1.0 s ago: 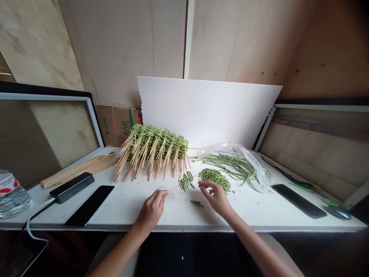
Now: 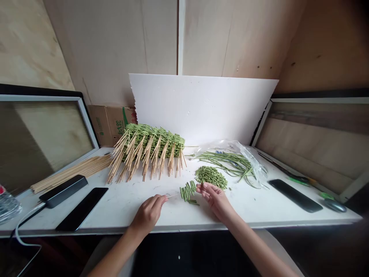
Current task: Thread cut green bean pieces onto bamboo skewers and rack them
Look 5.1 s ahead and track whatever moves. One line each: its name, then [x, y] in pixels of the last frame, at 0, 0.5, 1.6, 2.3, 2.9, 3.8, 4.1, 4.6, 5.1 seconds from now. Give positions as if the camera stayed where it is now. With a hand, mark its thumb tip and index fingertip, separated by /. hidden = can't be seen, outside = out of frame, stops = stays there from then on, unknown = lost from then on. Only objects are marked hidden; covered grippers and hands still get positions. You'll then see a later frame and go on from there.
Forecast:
cut green bean piece: [200, 187] [200, 189] [196, 192] [193, 183] hidden hidden hidden hidden hidden
cut green bean piece: [193, 201] [193, 201] [193, 201] [190, 201] [197, 190] stops
right hand: [205, 184]/[201, 185] [204, 187]/[200, 188] [199, 192]/[198, 194] [192, 201]/[189, 201] [200, 189]/[198, 190] [203, 185]/[198, 187] [202, 186]/[197, 188] stops

